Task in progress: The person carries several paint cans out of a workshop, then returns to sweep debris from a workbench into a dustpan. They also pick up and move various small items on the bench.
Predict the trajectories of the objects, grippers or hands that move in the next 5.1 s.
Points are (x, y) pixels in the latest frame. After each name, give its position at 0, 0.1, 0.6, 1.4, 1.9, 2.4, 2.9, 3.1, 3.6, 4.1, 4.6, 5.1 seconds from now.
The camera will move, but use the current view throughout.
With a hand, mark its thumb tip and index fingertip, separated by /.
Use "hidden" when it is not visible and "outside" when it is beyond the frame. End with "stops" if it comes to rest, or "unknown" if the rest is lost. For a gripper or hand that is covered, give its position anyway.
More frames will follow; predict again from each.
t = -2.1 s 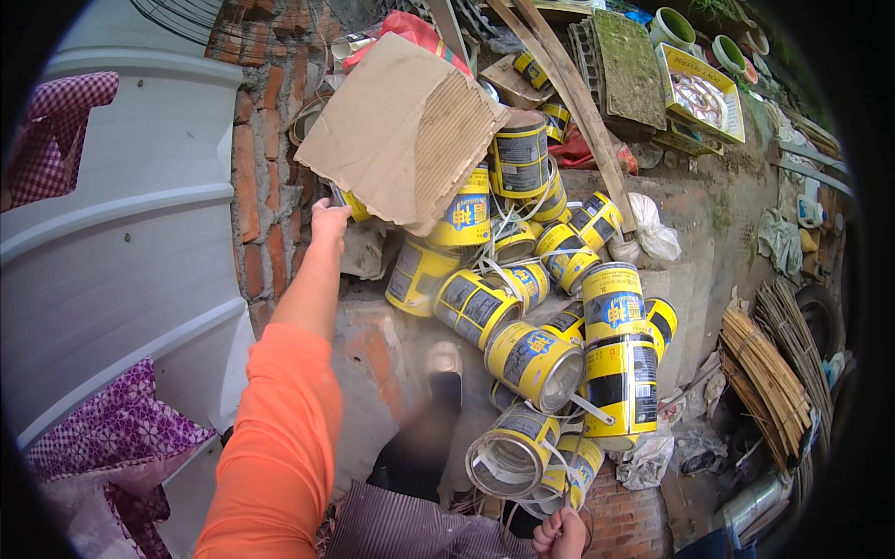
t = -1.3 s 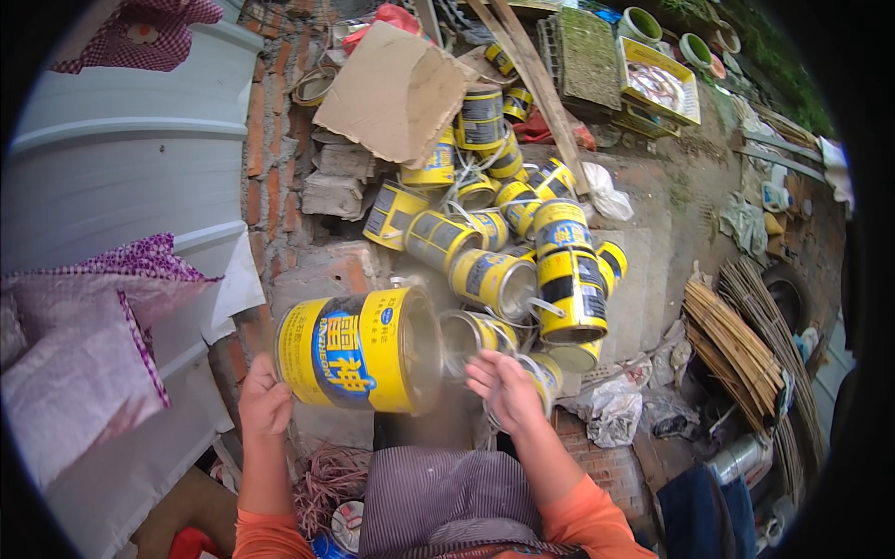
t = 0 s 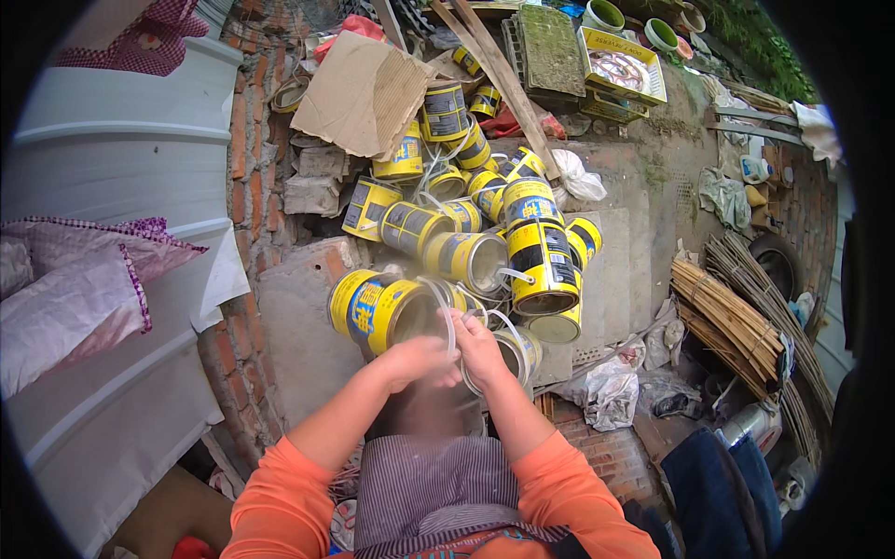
yellow paint can with blue logo: (382, 312) (382, 312) (424, 229) (480, 220) (434, 223) (420, 206) (422, 214) stops
yellow paint can with rusty rim and loose handle: (289, 95) (289, 95) (289, 95) (293, 92) (286, 138) (289, 241) (354, 314) (364, 320) (371, 324) (367, 324) (359, 332) (364, 331)
bunch of yellow paint cans strung on a strap: (503, 296) (505, 296) (492, 292) (478, 287) (473, 279) (467, 271) (492, 280) (491, 281) (485, 281) (483, 283) (487, 286) (491, 288)
brown cardboard sheet: (362, 95) (362, 95) (362, 95) (362, 95) (371, 119) (377, 128) stops
left hand: (452, 349)/(454, 359) (448, 343)/(444, 348) (502, 391)/(491, 387) (287, 122)/(288, 103) (280, 178)/(279, 170) (282, 321)/(280, 307) (350, 380)/(354, 366) (355, 380)/(360, 369) (377, 380)/(369, 360) (392, 354)/(381, 327) (381, 353)/(377, 335) (383, 356)/(379, 337)
right hand: (454, 321)/(441, 316) (458, 315)/(444, 317) (535, 296)/(526, 302) (491, 343)/(482, 372) (483, 339)/(477, 364) (471, 286)/(463, 299) (426, 295)/(432, 303) (435, 297)/(441, 300) (433, 301)/(439, 306) (429, 303)/(434, 309) (413, 317)/(416, 324) (412, 317)/(416, 320)

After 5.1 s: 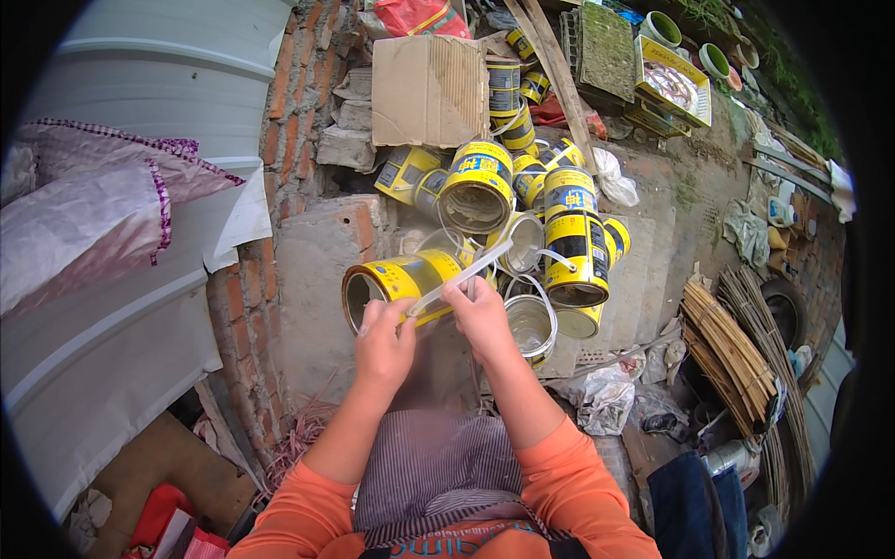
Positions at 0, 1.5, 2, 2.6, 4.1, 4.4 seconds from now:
yellow paint can with blue logo: (477, 189) (476, 184) (467, 184) (454, 184) stops
yellow paint can with rusty rim and loose handle: (404, 292) (402, 297) (391, 307) (375, 303) stops
bunch of yellow paint cans strung on a strap: (531, 270) (519, 267) (505, 265) (486, 257) stops
left hand: (411, 322)/(411, 301) (389, 323)/(385, 309) (387, 334)/(384, 322) (359, 327)/(355, 310) (355, 326)/(350, 306) (352, 326)/(348, 305)
right hand: (447, 285)/(449, 289) (480, 326)/(476, 328) (465, 324)/(463, 325) (477, 273)/(471, 273) (452, 276)/(452, 276) (446, 282)/(448, 281)

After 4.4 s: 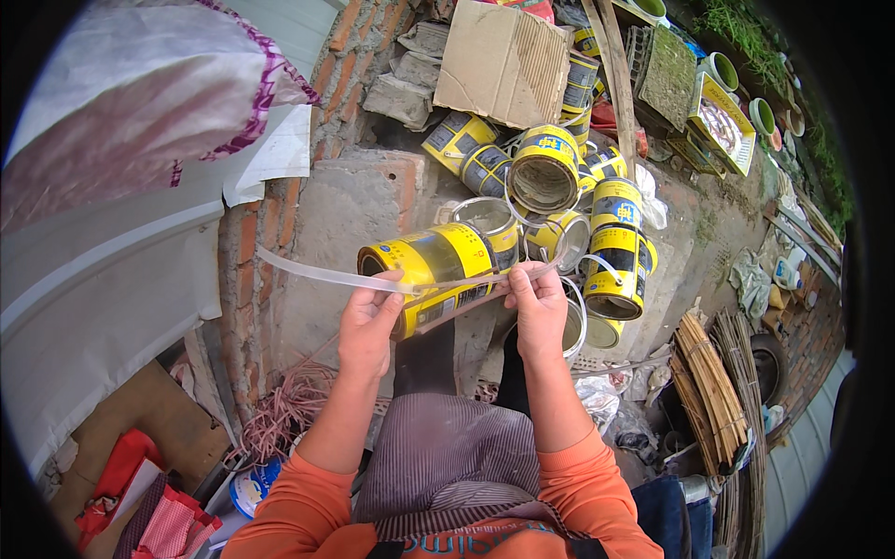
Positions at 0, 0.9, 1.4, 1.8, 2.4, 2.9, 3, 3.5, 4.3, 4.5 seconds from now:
yellow paint can with rusty rim and loose handle: (425, 277) (428, 273) (433, 280) (434, 282) (431, 246) (411, 273) (409, 289) (440, 255) (479, 284) (506, 298)
bunch of yellow paint cans strung on a strap: (555, 252) (556, 261) (557, 262) (560, 261) (563, 260) (563, 259) (564, 258) (562, 258) (571, 265) (573, 268)
left hand: (400, 298)/(398, 273) (415, 299)/(415, 278) (413, 294)/(413, 278) (419, 293)/(420, 279) (414, 295)/(408, 284) (385, 299)/(375, 297) (384, 302)/(374, 300) (424, 307)/(414, 308) (461, 412)/(465, 407) (470, 336)/(488, 319)
right hand: (514, 270)/(514, 269) (458, 288)/(464, 285) (454, 284)/(458, 282) (454, 292)/(458, 288) (454, 292)/(453, 293) (456, 291)/(448, 304) (448, 293)/(441, 310) (436, 287)/(431, 309) (523, 301)/(509, 310) (532, 322)/(522, 331)

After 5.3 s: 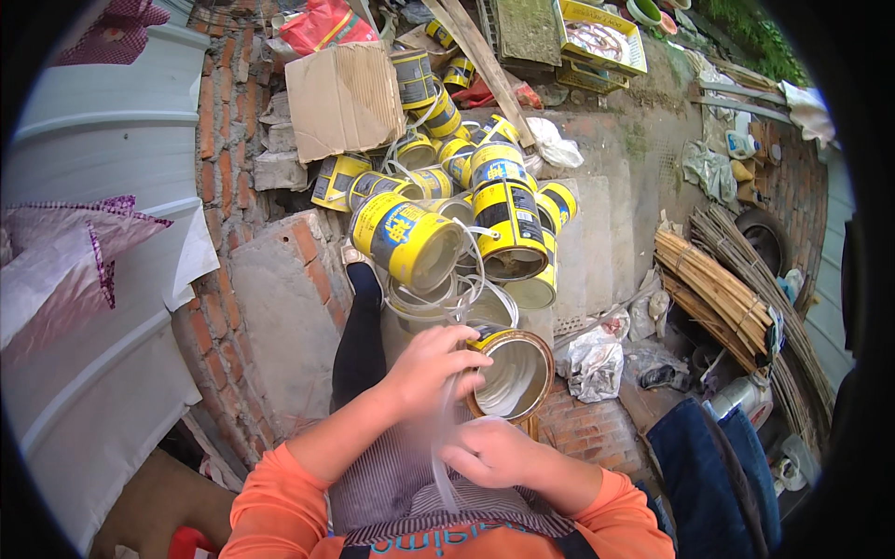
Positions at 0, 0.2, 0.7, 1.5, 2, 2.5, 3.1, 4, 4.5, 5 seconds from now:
yellow paint can with blue logo: (406, 240) (394, 242) (396, 280) (400, 282) (392, 288) (394, 284) (394, 286) (405, 284) (414, 294) (399, 269)
yellow paint can with rusty rim and loose handle: (503, 369) (494, 334) (488, 342) (490, 337) (483, 338) (477, 341) (453, 354) (454, 362) (490, 385) (446, 365)
left hand: (470, 383)/(489, 363) (463, 356)/(484, 344) (457, 352)/(472, 351) (446, 341)/(465, 346) (446, 352)/(449, 356) (433, 351)/(433, 363) (422, 342)/(426, 349) (456, 366)/(459, 365) (482, 323)/(490, 313) (464, 330)/(473, 328)
right hand: (442, 453)/(450, 454) (451, 422)/(458, 431) (443, 446)/(453, 452) (454, 456)/(464, 460) (462, 446)/(457, 441) (494, 359)/(495, 329) (484, 346)/(493, 337) (487, 336)/(482, 348) (525, 340)/(527, 362) (467, 345)/(471, 355)

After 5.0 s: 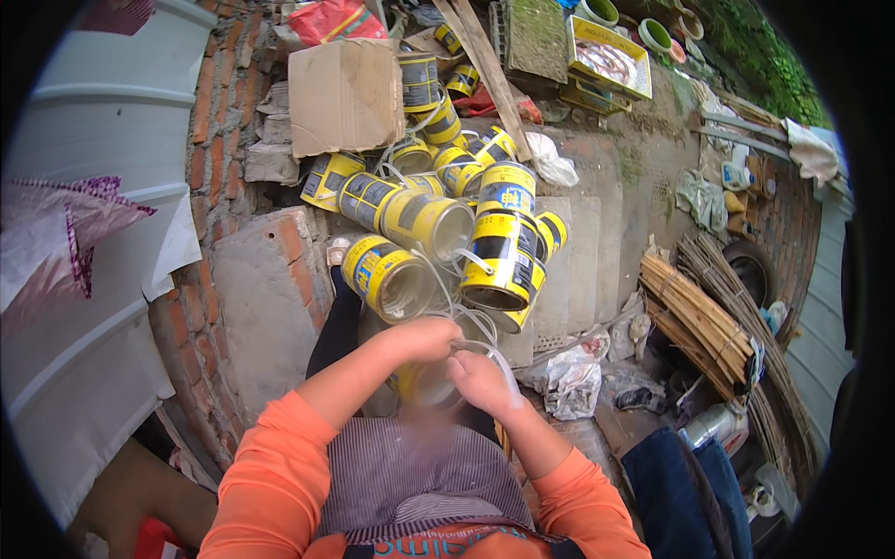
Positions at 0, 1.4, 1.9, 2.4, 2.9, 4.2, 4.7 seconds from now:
yellow paint can with blue logo: (387, 278) (379, 268) (369, 263) (367, 267) (363, 269) (378, 277) (375, 280)
left hand: (449, 346)/(458, 344) (417, 321)/(414, 327) (423, 319)/(417, 325) (424, 316)/(420, 320) (433, 314)/(425, 318) stops
right hand: (452, 362)/(454, 371) (446, 303)/(451, 303) (440, 292)/(440, 291) (436, 298)/(438, 295) (471, 305)/(465, 312) (487, 318)/(492, 316) (456, 309)/(454, 305)

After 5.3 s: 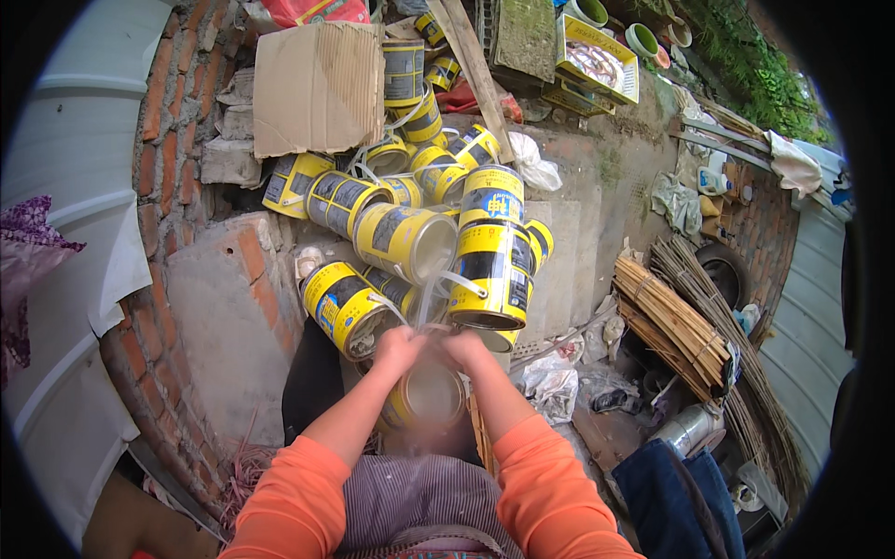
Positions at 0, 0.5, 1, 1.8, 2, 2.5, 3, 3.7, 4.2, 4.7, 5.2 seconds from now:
yellow paint can with blue logo: (350, 309) (344, 311) (354, 325) (156, 28) (155, 28) (155, 28) hidden hidden hidden hidden hidden
yellow paint can with rusty rim and loose handle: (424, 395) (428, 392) (499, 403) (248, 185) (261, 192) (261, 192) hidden hidden hidden hidden hidden
bunch of yellow paint cans strung on a strap: (445, 273) (447, 276) (467, 270) (288, 89) (283, 97) (283, 97) (283, 97) (283, 97) hidden hidden hidden
left hand: (425, 338)/(413, 343) (437, 345)/(422, 346) (496, 318)/(493, 330) (183, 112)/(190, 117) (190, 168)/(185, 154) (323, 493)/(320, 494) (379, 502)/(382, 497) (371, 525)/(375, 520) outside (206, 545)/(212, 545) (107, 506)/(112, 502)
right hand: (438, 339)/(435, 338) (408, 425)/(421, 435) (495, 436)/(492, 464) (233, 336)/(243, 274) (287, 346)/(297, 293) (467, 425)/(476, 409) (301, 513)/(305, 479) outside unknown

